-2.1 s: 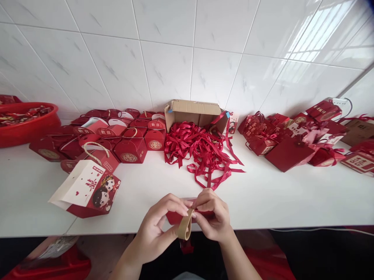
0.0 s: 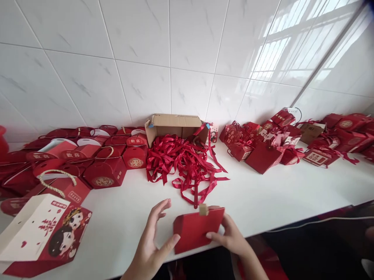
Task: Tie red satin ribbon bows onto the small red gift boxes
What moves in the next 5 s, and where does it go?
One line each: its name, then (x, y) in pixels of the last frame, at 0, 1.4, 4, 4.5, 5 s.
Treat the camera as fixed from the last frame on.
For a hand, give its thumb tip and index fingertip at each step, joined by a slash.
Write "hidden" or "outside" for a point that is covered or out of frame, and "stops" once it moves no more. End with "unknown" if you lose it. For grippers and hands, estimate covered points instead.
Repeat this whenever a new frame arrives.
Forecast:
plain red gift box with tan loop handle: (198, 229) (264, 157) stops
short dark red handle strap: hidden hidden (180, 243) (187, 244) (204, 273)
left hand: (172, 228)/(166, 202) (164, 231)/(168, 216) (181, 235)/(182, 246) unknown
right hand: (210, 233)/(209, 210) (217, 152)/(219, 151) (181, 246)/(180, 247) (186, 242)/(186, 243) (214, 278)/(212, 277)

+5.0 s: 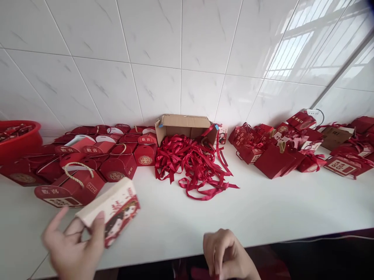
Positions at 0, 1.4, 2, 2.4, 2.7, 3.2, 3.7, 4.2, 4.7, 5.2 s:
red and cream gift box with cartoon couple: hidden (190, 217) (194, 219) (185, 232) (189, 229) (186, 230) stops
short dark red handle strap: (206, 274) (190, 211) (169, 225) (170, 240) (172, 251) (171, 248) (177, 263) (175, 266) (175, 251) (178, 243)
right hand: outside/(214, 279) (192, 209)/(200, 202) (197, 214)/(207, 212) (191, 244)/(200, 238) (191, 245)/(200, 240) (189, 245)/(198, 238) (191, 245)/(202, 244) (190, 247)/(201, 248) (187, 238)/(198, 237) (189, 235)/(201, 236)

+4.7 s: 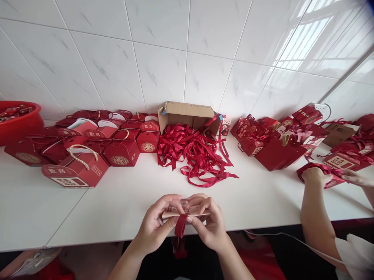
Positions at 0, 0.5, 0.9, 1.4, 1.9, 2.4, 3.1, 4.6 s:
red and cream gift box with cartoon couple: (187, 210) (188, 210) (194, 217) (270, 161) stops
short dark red handle strap: (181, 226) (183, 219) (189, 209) (277, 148) stops
small red gift box with gold rope handle: (77, 169) (77, 169) (77, 169) (77, 169) (77, 169) (117, 193) (164, 190) (173, 194)
red satin ribbon: hidden hidden hidden hidden hidden hidden (221, 182) (301, 190)
left hand: (179, 215)/(181, 203) (183, 212)/(182, 201) (181, 210)/(182, 199) (179, 216)/(185, 203) (97, 189)/(72, 178) (109, 199)/(86, 177) (158, 197)/(147, 171) (164, 195)/(160, 169)
right hand: (189, 218)/(199, 217) (191, 216)/(202, 217) (198, 231)/(201, 199) (256, 189)/(265, 186) (241, 201)/(248, 196) (232, 202)/(238, 196) (223, 180)/(220, 180) (311, 158)/(291, 155)

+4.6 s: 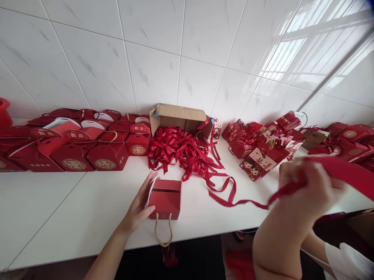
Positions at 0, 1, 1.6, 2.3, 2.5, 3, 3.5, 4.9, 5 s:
red satin ribbon: (286, 191) (202, 201) (204, 203) (202, 206) (201, 207) (201, 207) (201, 205) (186, 190) (180, 206)
left hand: (155, 201)/(151, 173) (172, 191)/(178, 190) (173, 193)/(178, 190) (172, 193)/(176, 190) (172, 193)/(175, 191) (171, 194)/(176, 191) (173, 193)/(176, 191) (163, 185)/(159, 179) (163, 185)/(157, 180)
right hand: (295, 162)/(278, 158) (205, 196)/(206, 205) (207, 198)/(206, 208) (205, 201)/(205, 211) (203, 203)/(203, 213) (202, 204)/(202, 213) (203, 201)/(203, 211) (192, 172)/(190, 185) (173, 178)/(175, 191)

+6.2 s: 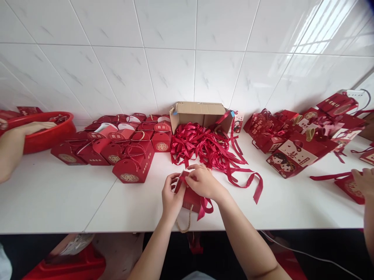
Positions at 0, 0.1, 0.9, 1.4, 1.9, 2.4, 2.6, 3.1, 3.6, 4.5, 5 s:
red satin ribbon: (200, 201) (200, 200) (203, 197) (193, 184) (194, 183) (193, 182) (193, 182) (194, 183) (196, 181) (194, 182) (194, 186)
left hand: (185, 179)/(181, 176) (185, 180)/(181, 176) (179, 180)/(179, 184) (160, 198)/(162, 201) (172, 183)/(174, 179) (174, 181)/(173, 187) (179, 185)/(176, 192) (173, 185)/(169, 190) (164, 176)/(158, 179) (166, 153)/(162, 149) (174, 145)/(171, 143)
right hand: (188, 177)/(188, 188) (186, 177)/(186, 188) (189, 174)/(186, 175) (220, 200)/(209, 195) (232, 182)/(226, 177) (225, 183)/(227, 183) (220, 184)/(220, 181) (230, 184)/(230, 182) (248, 183)/(250, 180) (237, 152)/(237, 155) (229, 143)/(226, 154)

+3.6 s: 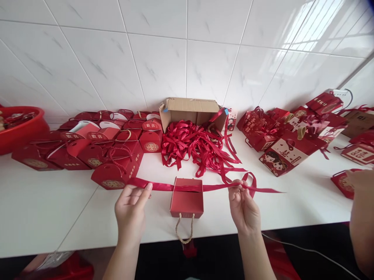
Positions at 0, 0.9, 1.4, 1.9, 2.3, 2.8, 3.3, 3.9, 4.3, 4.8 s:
red satin ribbon: (188, 188) (185, 194) (186, 200) (185, 199) (187, 199) (189, 194) (186, 167) (185, 170) (192, 169) (190, 190)
left hand: (152, 184)/(145, 188) (151, 160)/(147, 156) (161, 153)/(158, 150) (161, 157)/(157, 155) (163, 157)/(158, 157) (179, 162)/(177, 160) (188, 166)/(182, 160) (178, 159)/(181, 159) (162, 169)/(151, 143) (142, 199)/(145, 190)
right hand: (244, 188)/(246, 184) (234, 158)/(234, 160) (226, 148)/(222, 159) (225, 145)/(220, 155) (228, 145)/(223, 156) (216, 147)/(211, 152) (195, 173)/(191, 170) (202, 167)/(189, 173) (228, 167)/(223, 167) (238, 192)/(240, 193)

